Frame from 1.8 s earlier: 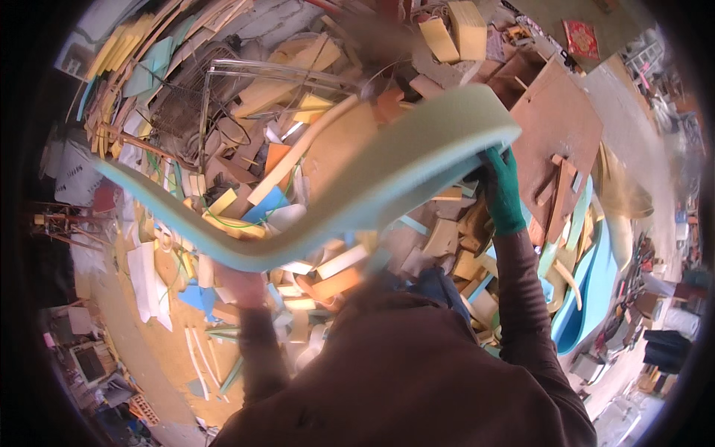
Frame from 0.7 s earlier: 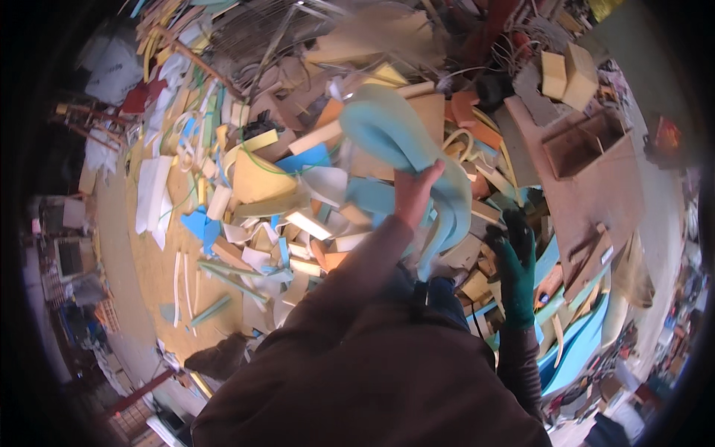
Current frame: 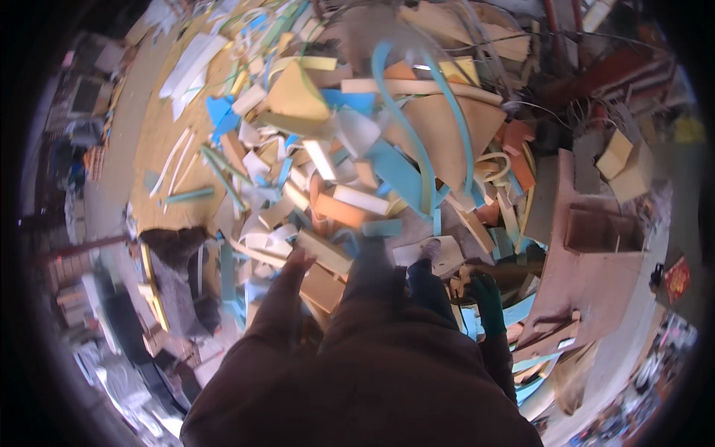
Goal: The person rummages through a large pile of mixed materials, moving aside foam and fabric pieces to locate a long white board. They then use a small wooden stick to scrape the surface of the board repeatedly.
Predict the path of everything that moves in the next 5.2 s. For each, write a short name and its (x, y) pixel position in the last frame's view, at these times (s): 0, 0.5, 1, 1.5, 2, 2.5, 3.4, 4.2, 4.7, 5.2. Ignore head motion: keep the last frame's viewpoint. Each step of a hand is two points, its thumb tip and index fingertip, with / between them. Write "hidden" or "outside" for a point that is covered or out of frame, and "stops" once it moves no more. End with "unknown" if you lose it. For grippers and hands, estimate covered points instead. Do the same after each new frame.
olive-beige foam block: hidden (323, 249) (323, 249) (323, 249) (323, 249) (323, 237) (332, 245) (306, 235) stops
tan rectangular foam slab: hidden (320, 287) (320, 287) (320, 287) (320, 287) (320, 287) (320, 287) (316, 273) (320, 270) (321, 270)
left hand: (318, 257)/(308, 253) (367, 344)/(371, 344) (359, 350)/(363, 347) (442, 347)/(450, 345) (399, 286)/(400, 288) (349, 244)/(337, 251) (339, 257)/(333, 256) (337, 274)/(331, 278) (343, 262)/(333, 267) (352, 252)/(338, 261)
right hand: (476, 285)/(474, 277) (446, 231)/(440, 228) (378, 225)/(379, 225) (349, 155)/(354, 154) (385, 218)/(374, 207) (384, 217)/(377, 209) (386, 222)/(384, 215) (384, 219)/(383, 212) stops

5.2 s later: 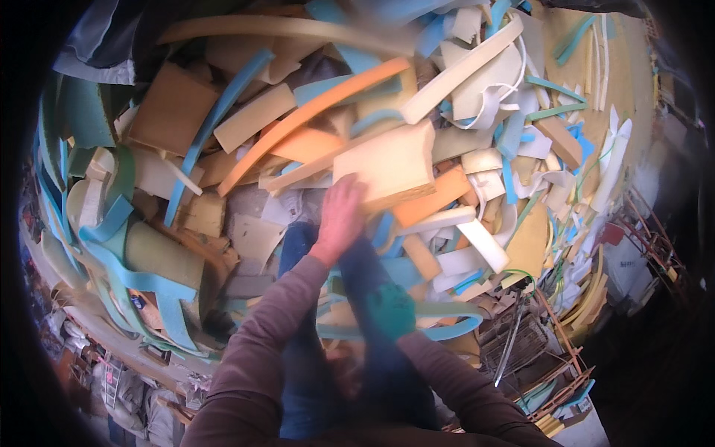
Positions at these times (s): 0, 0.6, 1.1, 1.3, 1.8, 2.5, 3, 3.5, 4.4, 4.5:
tan rectangular foam slab: (385, 165) (423, 199) (401, 158) stops
narrow tan foam strip: (307, 170) (307, 170) (349, 163) (355, 169) (398, 151) hidden hidden hidden hidden hidden
flat orange foam piece: (309, 145) (309, 145) (309, 145) (309, 145) (352, 186) (555, 106) (551, 83) hidden hidden hidden
left hand: (361, 212)/(367, 183) (355, 182)/(346, 168) (313, 151)/(309, 163) (320, 152)/(312, 157) (347, 174)/(335, 160) (366, 116)/(356, 115) (380, 124)/(373, 125) (385, 148)/(368, 135) (277, 296)/(270, 284) (271, 295)/(266, 284)
right hand: (376, 294)/(382, 288) (378, 294)/(382, 292) (379, 294)/(384, 291) (381, 294)/(384, 292) (382, 296)/(386, 294) (383, 293)/(388, 293) (384, 292)/(391, 292) (387, 283)/(392, 283) (364, 205)/(365, 204) (349, 200)/(350, 201)

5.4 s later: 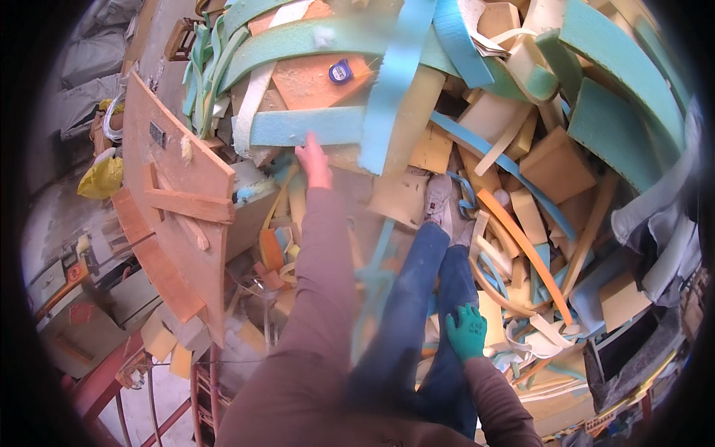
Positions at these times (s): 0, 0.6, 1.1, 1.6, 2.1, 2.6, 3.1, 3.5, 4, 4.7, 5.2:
short light-blue foam piece: (307, 126) (299, 116) (302, 114) (291, 97) (249, 93) (304, 114) stops
wide teal foam slab: (626, 67) (626, 67) (626, 67) (626, 67) (626, 67) (626, 67) (626, 67) (626, 67) (626, 67) (634, 79) (636, 115)
left hand: (311, 134)/(310, 138) (287, 131)/(292, 126) (295, 109)/(286, 118) (282, 89)/(289, 88) (261, 102)/(277, 107) (285, 119)/(274, 117) (312, 165)/(305, 158) (411, 221)/(412, 219) (514, 173)/(508, 169) (637, 73)/(629, 56) (625, 76)/(606, 71)
right hand: (449, 319)/(456, 311) (453, 306)/(457, 304) (452, 305)/(456, 305) (451, 304)/(454, 304) (452, 303)/(456, 304) (453, 304)/(458, 306) (450, 298)/(454, 295) (528, 258)/(525, 252) (627, 229)/(616, 211) (693, 215)/(696, 217) (682, 183)/(692, 195)

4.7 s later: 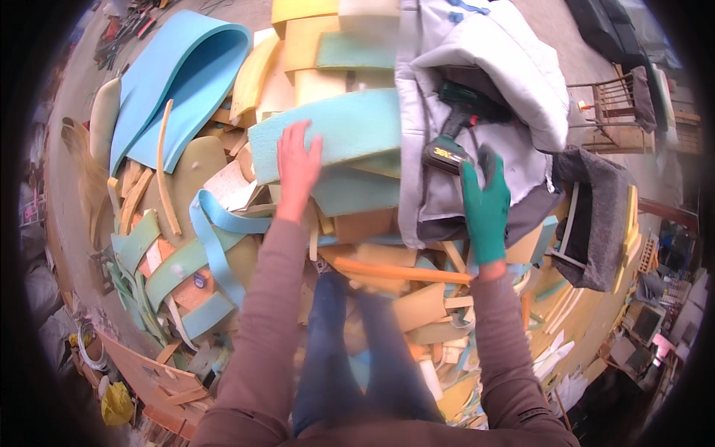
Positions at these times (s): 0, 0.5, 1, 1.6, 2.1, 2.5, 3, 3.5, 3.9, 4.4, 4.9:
wide teal foam slab: (330, 132) (352, 151) (348, 163) (329, 167) (317, 180) (337, 185) (286, 215) stops
thick pale-yellow foam block: (321, 86) (321, 86) (321, 86) (310, 108) (306, 111) (320, 136) (316, 103) stops
long white foam board: (276, 92) (276, 92) (276, 92) (276, 92) (276, 92) (276, 92) (276, 92) (276, 92) (276, 92) (233, 90) (118, 65)
left hand: (320, 135)/(310, 124) (323, 139)/(315, 144) (328, 136)/(317, 141) (330, 143)/(316, 136) (331, 160)/(308, 152) (333, 179)/(314, 173) (296, 176)/(294, 172) (243, 135)/(244, 142) (261, 99)/(248, 105) (210, 133)/(220, 137) (92, 147)/(106, 127)
right hand: (460, 170)/(478, 154) (447, 140)/(478, 123) (457, 150)/(482, 131) (464, 150)/(487, 131) (487, 148)/(506, 124) (477, 157)/(498, 133) (447, 145)/(469, 127) (443, 145)/(467, 129) (458, 162)/(484, 150) (460, 162)/(486, 152) (447, 150)/(470, 135)

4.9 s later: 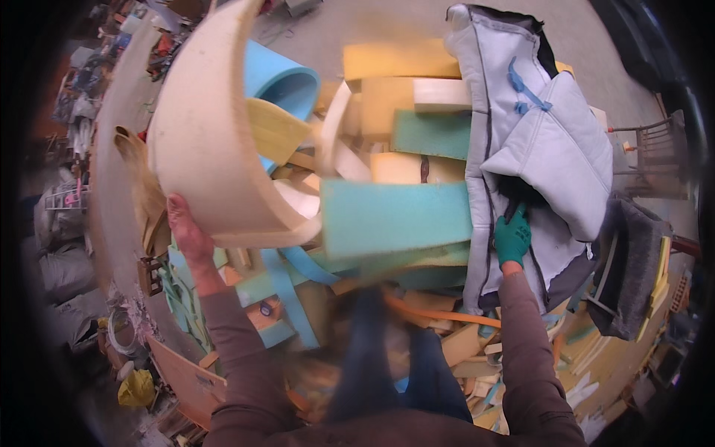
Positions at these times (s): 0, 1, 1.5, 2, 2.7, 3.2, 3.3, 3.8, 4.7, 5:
long white foam board: (207, 140) outside (109, 375) outside outside outside outside (214, 433) (233, 403) (206, 421)
blue tape measure: (266, 310) (266, 310) (266, 310) (266, 310) (266, 310) (266, 310) (266, 310) (266, 310) (273, 285) (239, 380)
left hand: (178, 203)/(189, 181) (297, 383)/(249, 331) (212, 435)/(189, 411) outside outside outside outside outside (265, 446)/(257, 439) (255, 446)/(251, 442)
right hand: (502, 218)/(524, 205) (333, 381)/(317, 391) (380, 378)/(383, 349) (343, 396)/(338, 359) (318, 404)/(304, 385) outside outside (232, 427)/(238, 417) (270, 292)/(272, 282) (233, 381)/(236, 372)

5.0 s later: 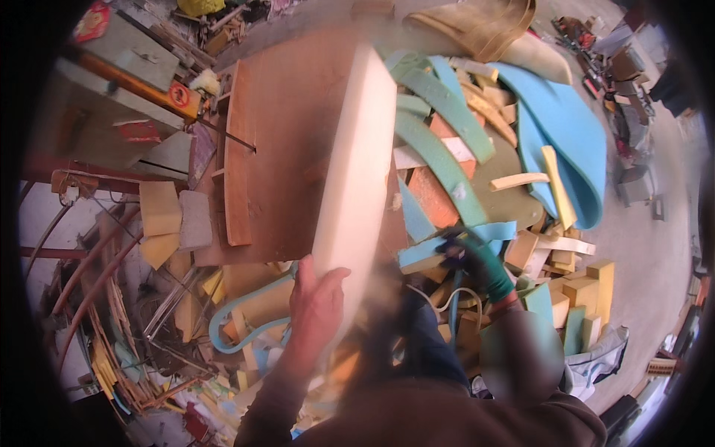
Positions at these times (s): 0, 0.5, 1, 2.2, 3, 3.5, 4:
long white foam board: (355, 184) (325, 255) (266, 306) (299, 269) (306, 242) (281, 275) (272, 279)
blue tape measure: (452, 246) (337, 350) (456, 358) (420, 305) (460, 207) (444, 205) (444, 205)
left hand: (337, 283)/(343, 274) (327, 355)/(317, 348) (288, 370)/(285, 362) (299, 348)/(301, 330) (286, 369)/(258, 334) (300, 389)/(271, 365) (297, 360)/(272, 339)
right hand: (458, 244)/(446, 231) (337, 364)/(320, 336) (450, 355)/(452, 357) (419, 298)/(425, 298) (454, 203)/(466, 204) (300, 298)/(305, 258) (259, 289)/(284, 256)

